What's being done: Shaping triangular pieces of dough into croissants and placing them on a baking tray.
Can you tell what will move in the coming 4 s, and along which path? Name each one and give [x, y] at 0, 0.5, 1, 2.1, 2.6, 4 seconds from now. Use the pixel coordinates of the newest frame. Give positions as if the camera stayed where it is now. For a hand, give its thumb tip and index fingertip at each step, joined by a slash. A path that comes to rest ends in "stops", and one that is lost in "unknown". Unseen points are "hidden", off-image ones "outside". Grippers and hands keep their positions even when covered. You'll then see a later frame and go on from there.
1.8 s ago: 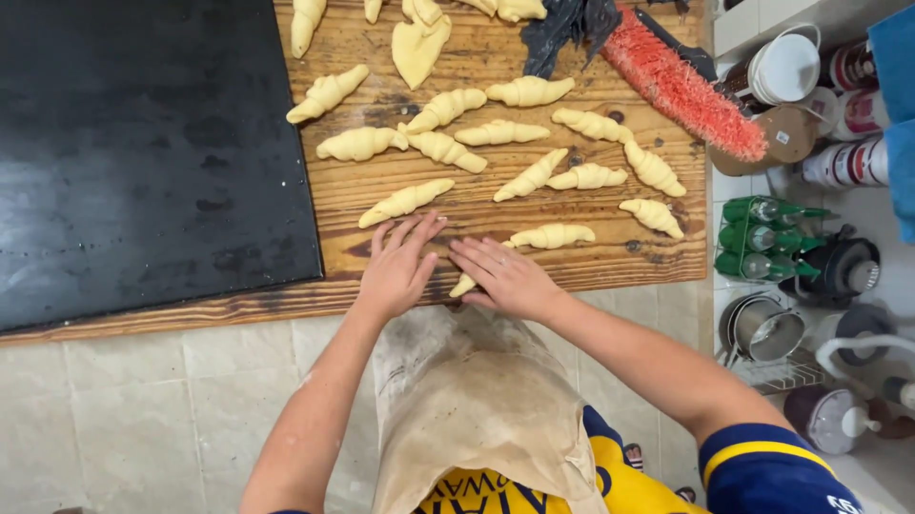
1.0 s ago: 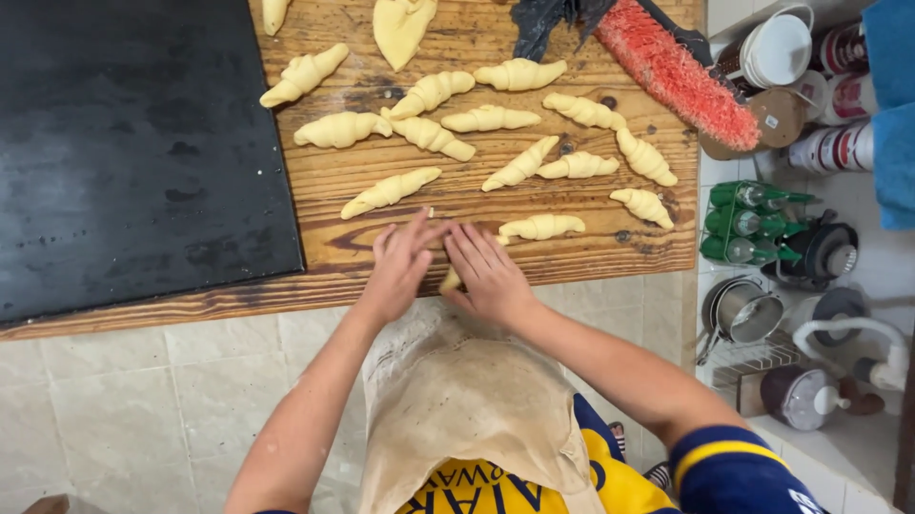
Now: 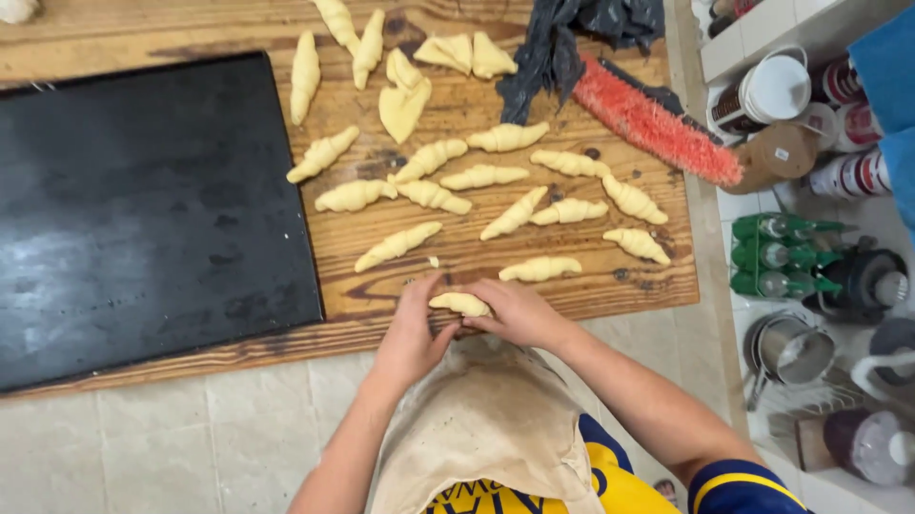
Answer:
rolled dough croissant: [460, 304] [461, 58] outside outside outside hidden
croissant dough piece: [446, 53] [446, 53] [448, 41] [458, 231] [450, 304] [479, 283]
left hand: [455, 326]/[440, 271] [343, 365]/[334, 347] [310, 380]/[299, 369] [457, 258]/[441, 245] [480, 312]/[465, 328] [457, 266]/[451, 252]
right hand: [462, 324]/[459, 293] [452, 68]/[477, 33] [468, 41]/[460, 43] [481, 212]/[478, 183] [440, 287]/[437, 267] [505, 320]/[531, 298]

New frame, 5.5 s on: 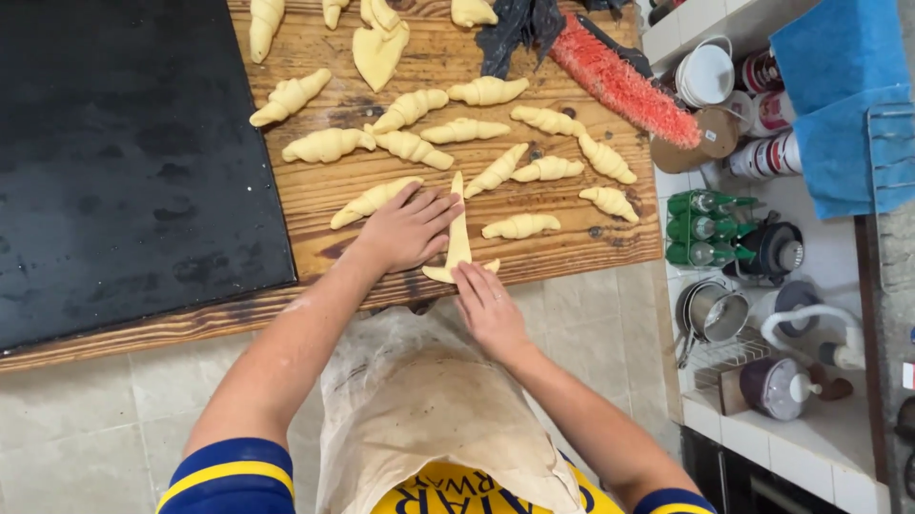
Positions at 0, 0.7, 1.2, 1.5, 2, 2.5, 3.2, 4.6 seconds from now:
croissant dough piece: [459, 250] [464, 259] [459, 227] [459, 245] [455, 233] [464, 255] [446, 215] [453, 135]
left hand: [446, 240]/[460, 208] [449, 226]/[464, 199] [447, 220]/[463, 193] [449, 229]/[463, 200] [446, 214]/[462, 188] [450, 218]/[457, 194] [397, 208]/[398, 186] [371, 236]/[374, 231]
right hand: [454, 298]/[453, 270] [466, 288]/[459, 266] [454, 248]/[462, 215] [459, 261]/[459, 239] [440, 234]/[467, 190] [466, 275]/[460, 255] [452, 233]/[457, 207] [433, 144]/[449, 126]

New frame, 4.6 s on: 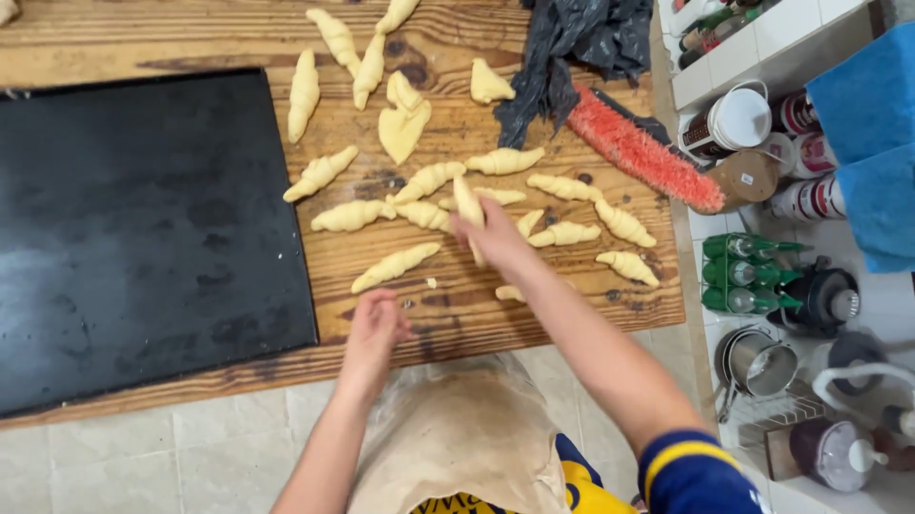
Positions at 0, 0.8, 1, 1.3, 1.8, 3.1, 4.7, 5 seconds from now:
croissant dough piece: [469, 211] [441, 114] stops
dough triangle: [489, 84] [485, 95] [489, 119] [474, 216] [478, 298] [512, 383] hidden hidden
left hand: [390, 304]/[394, 296] [293, 362]/[303, 362] [373, 285]/[379, 278] [482, 242]/[460, 203] [474, 308]/[465, 292] [437, 392]/[449, 380] [171, 315]/[187, 307] [380, 409]/[387, 393]
right hand: [448, 224]/[465, 202] [476, 107]/[494, 89] [486, 127]/[500, 93] [479, 224]/[479, 196] [500, 288]/[506, 263] [564, 356]/[560, 348] [494, 312]/[489, 289] [465, 158]/[471, 137]

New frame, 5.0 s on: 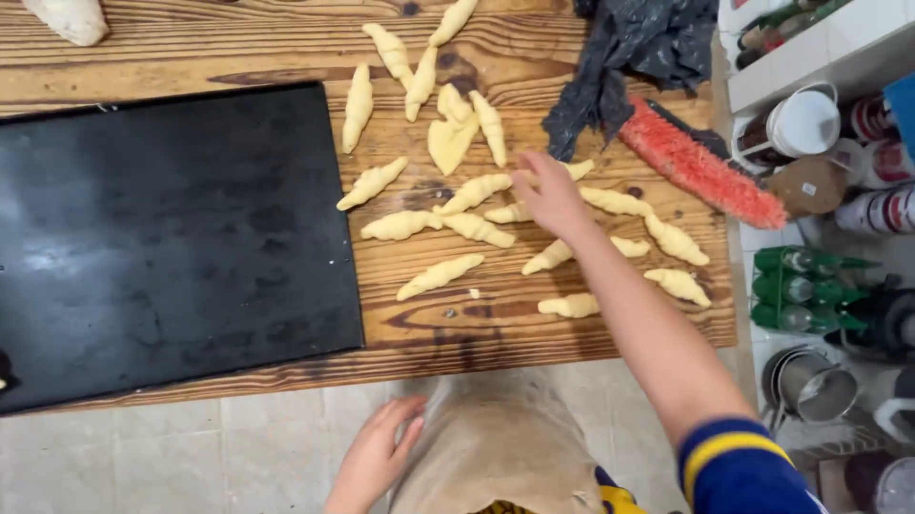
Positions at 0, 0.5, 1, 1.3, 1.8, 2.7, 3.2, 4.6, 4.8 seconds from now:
folded dough triangle: [453, 104] [442, 109] [480, 146] [516, 220] [489, 299] [519, 366] [555, 378] [565, 350] [566, 352]
left hand: [421, 419]/[427, 402] [387, 409]/[393, 394] [461, 255]/[437, 207] [519, 234]/[501, 202] [506, 319]/[499, 307] [455, 391]/[462, 378] [483, 399]/[491, 383] [527, 381]/[535, 367] [516, 387]/[524, 366]
right hand: [511, 175]/[517, 152] [440, 121]/[444, 100] [500, 122]/[484, 120] [520, 221]/[521, 198] [518, 294]/[519, 267] [559, 361]/[566, 342] [607, 377]/[613, 356] [615, 337]/[613, 318] [622, 340]/[618, 324]

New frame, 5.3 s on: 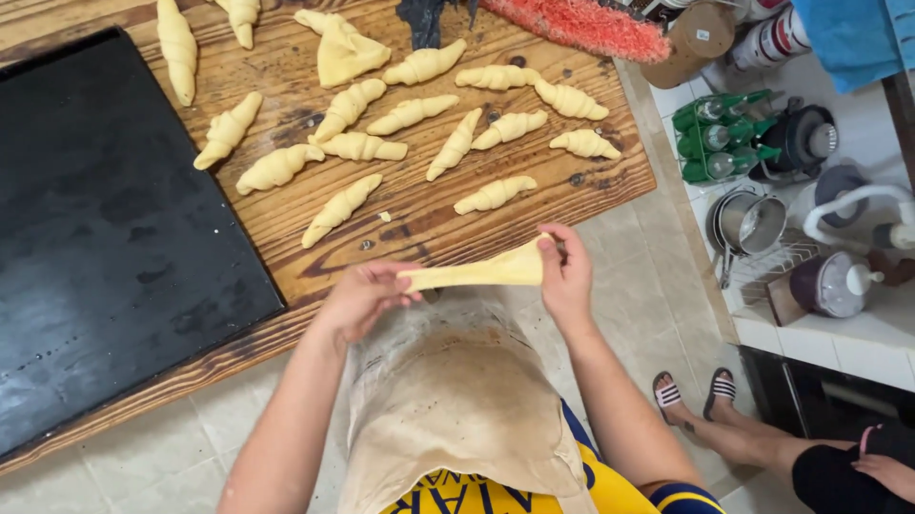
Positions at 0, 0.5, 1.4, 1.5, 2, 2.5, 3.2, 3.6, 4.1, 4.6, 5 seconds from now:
croissant dough piece: [327, 24] [327, 24] [327, 24] [327, 24] [327, 24] [327, 24] [327, 24] [349, 35] [358, 49] stops
folded dough triangle: [493, 268] [431, 234] [341, 304] [215, 334] hidden hidden hidden hidden hidden hidden hidden
heart-shaped dough triangle: [347, 59] [347, 59] [347, 59] [347, 59] [347, 59] [335, 76] [343, 69] [334, 88] [343, 135] [408, 227] [415, 250]
left hand: [408, 283]/[414, 264] [437, 262]/[424, 222] [339, 279]/[334, 271] [173, 325]/[180, 308] [16, 281]/[7, 260] [298, 374]/[289, 356] [366, 136]/[332, 108] [315, 73]/[307, 64] [358, 122]/[333, 114] [402, 235]/[387, 215] [382, 256]/[400, 251]
right hand: [547, 235]/[542, 227] [459, 271]/[468, 240] [423, 304]/[403, 285] [438, 285]/[425, 268] [428, 231]/[417, 216] [316, 44]/[327, 13] [346, 78]/[346, 29] [357, 36]/[355, 5] [352, 122]/[339, 102] [382, 166]/[383, 183] [395, 197]/[399, 201]

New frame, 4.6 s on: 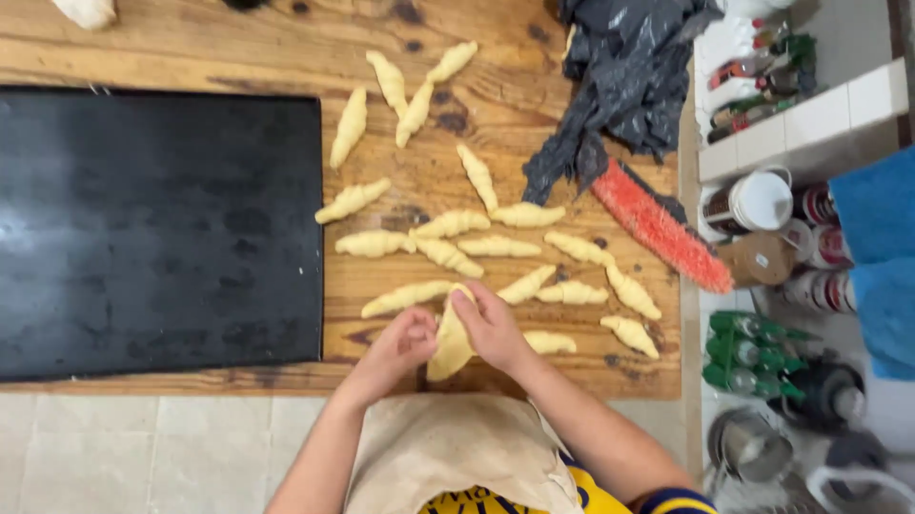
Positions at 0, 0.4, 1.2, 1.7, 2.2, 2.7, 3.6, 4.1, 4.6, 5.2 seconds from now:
heart-shaped dough triangle: [452, 340] [443, 372] [474, 439] [478, 423] [470, 424] [446, 432] [407, 362] [390, 341] [397, 368] [400, 347]
long rolled dough croissant: [405, 297] [405, 297] [405, 297] [405, 297] [413, 299] [397, 263] stops
left hand: [447, 351]/[442, 326] [419, 355]/[435, 356] [442, 438]/[446, 438] [389, 416]/[404, 408] [404, 336]/[404, 299] [450, 350]/[459, 334] [401, 332]/[403, 292] [391, 375]/[399, 363] [383, 332]/[364, 304] [396, 397]/[395, 366]
right hand: [458, 288]/[452, 301] [460, 326]/[460, 326] [495, 392]/[496, 384] [540, 387]/[536, 380] [499, 399]/[493, 389] [476, 388]/[459, 376] [446, 376]/[449, 364] [414, 369]/[411, 359] [432, 384]/[425, 380] [422, 381]/[419, 373]

